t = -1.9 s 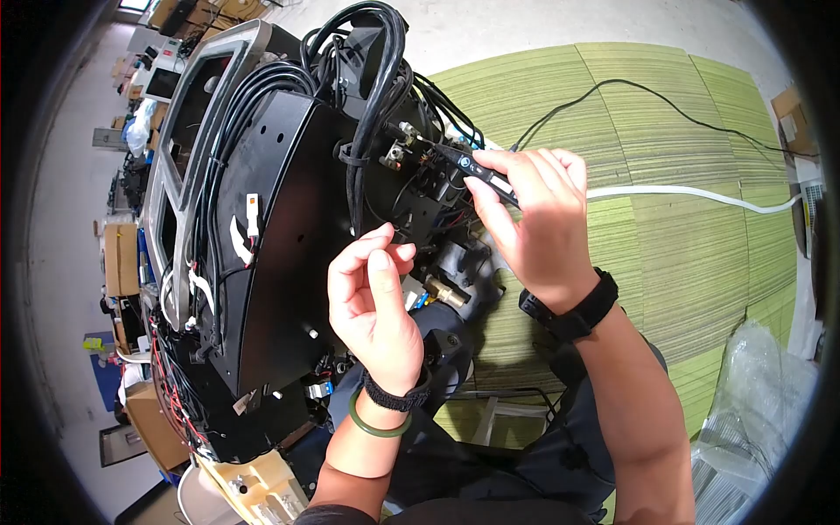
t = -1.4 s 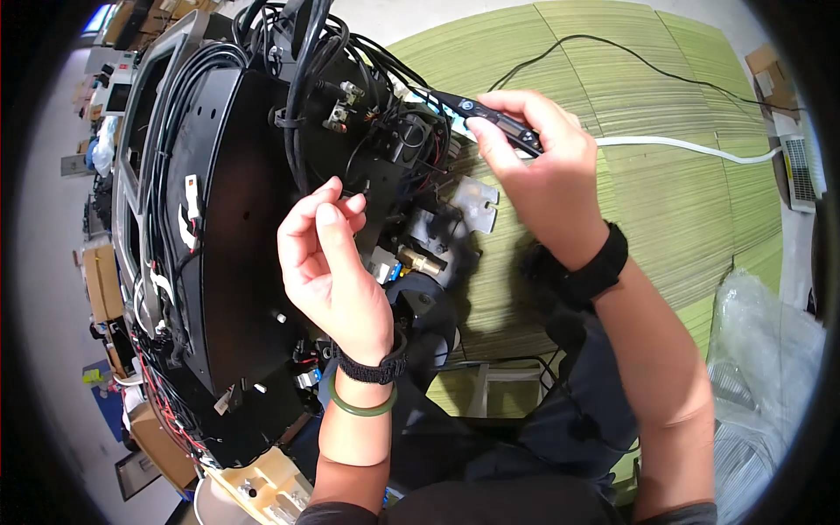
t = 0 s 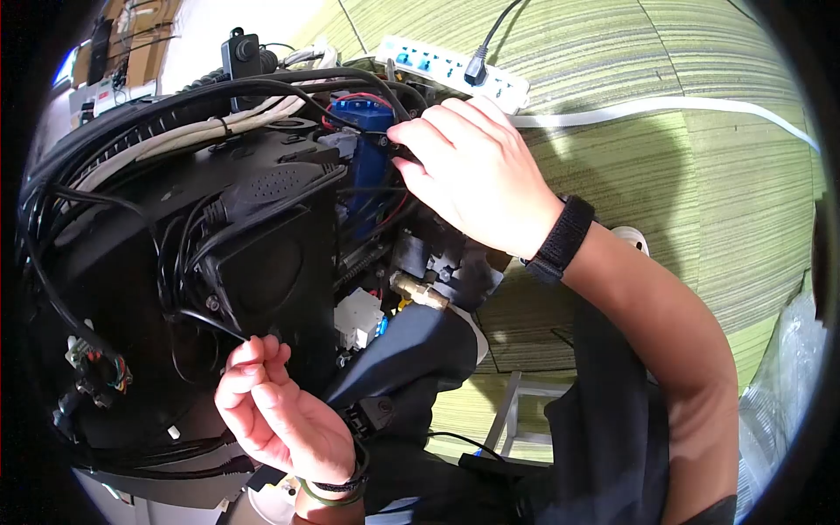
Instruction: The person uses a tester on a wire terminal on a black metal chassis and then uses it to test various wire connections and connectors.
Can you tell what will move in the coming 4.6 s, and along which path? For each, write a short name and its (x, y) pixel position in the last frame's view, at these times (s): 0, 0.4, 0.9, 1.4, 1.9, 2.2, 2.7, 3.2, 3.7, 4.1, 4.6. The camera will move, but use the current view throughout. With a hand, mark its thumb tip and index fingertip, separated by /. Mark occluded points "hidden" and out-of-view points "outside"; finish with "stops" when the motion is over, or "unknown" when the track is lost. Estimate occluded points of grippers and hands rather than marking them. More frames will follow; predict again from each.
left hand: (255, 395)/(249, 362) (251, 398)/(243, 362) (246, 400)/(237, 359) (241, 397)/(227, 357) (235, 392)/(221, 351) (235, 392)/(219, 348) (232, 384)/(220, 343) (230, 383)/(216, 345) (229, 381)/(213, 340) stops

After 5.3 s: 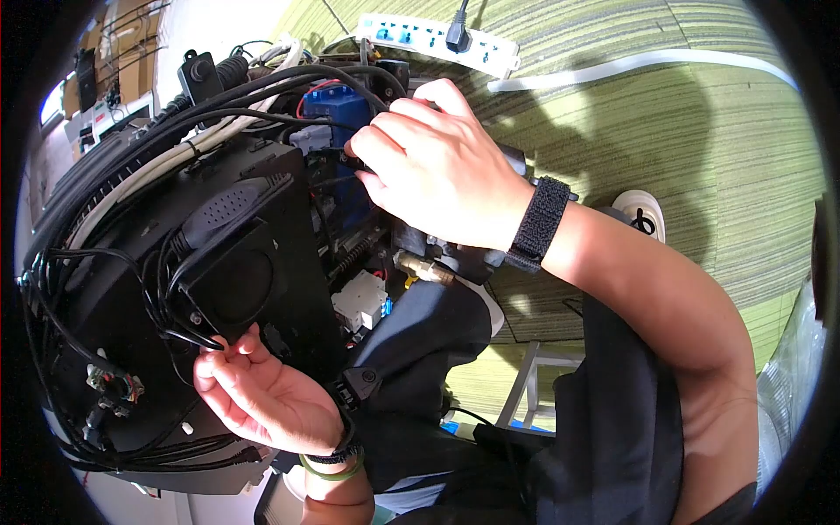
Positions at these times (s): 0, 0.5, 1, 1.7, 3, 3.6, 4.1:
left hand: (221, 378)/(205, 343) (221, 380)/(206, 342) (219, 376)/(208, 346) (235, 365)/(217, 348) (254, 342)/(228, 329) (254, 341)/(214, 329) (255, 341)/(225, 328)
right hand: (371, 166)/(377, 158) (371, 170)/(381, 164) (373, 172)/(383, 169) (376, 177)/(372, 161) (381, 186)/(384, 177) (384, 186)/(381, 175) (385, 195)/(382, 181)

